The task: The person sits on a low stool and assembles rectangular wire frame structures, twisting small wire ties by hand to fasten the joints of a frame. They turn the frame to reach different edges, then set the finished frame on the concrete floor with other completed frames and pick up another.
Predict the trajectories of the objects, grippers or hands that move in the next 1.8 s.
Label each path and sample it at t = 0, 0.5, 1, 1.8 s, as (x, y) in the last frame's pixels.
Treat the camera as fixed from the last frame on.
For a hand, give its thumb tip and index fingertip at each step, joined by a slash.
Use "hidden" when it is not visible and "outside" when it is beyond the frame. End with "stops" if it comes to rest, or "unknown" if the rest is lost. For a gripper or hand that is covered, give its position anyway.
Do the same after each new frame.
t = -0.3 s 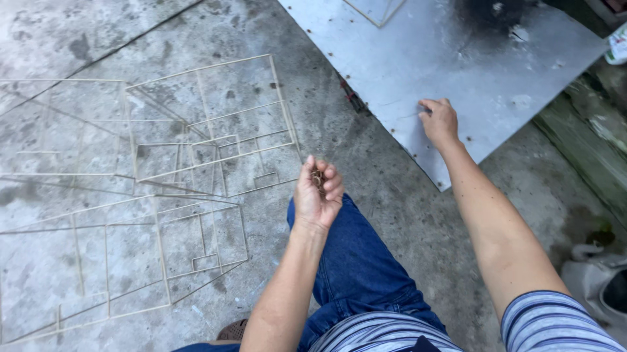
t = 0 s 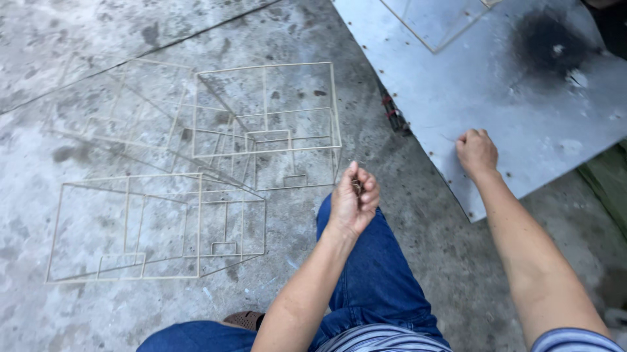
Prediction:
bunch of short wire ties: (358, 187) (335, 181) (286, 227) hidden
single short wire tie: (455, 141) (340, 180) hidden hidden
left hand: (351, 163)/(360, 180) (320, 163)/(336, 169) (277, 194)/(288, 191) (191, 221)/(208, 210)
right hand: (454, 131)/(457, 131) (350, 178)/(351, 175) (287, 255)/(264, 224) (210, 240)/(183, 230)

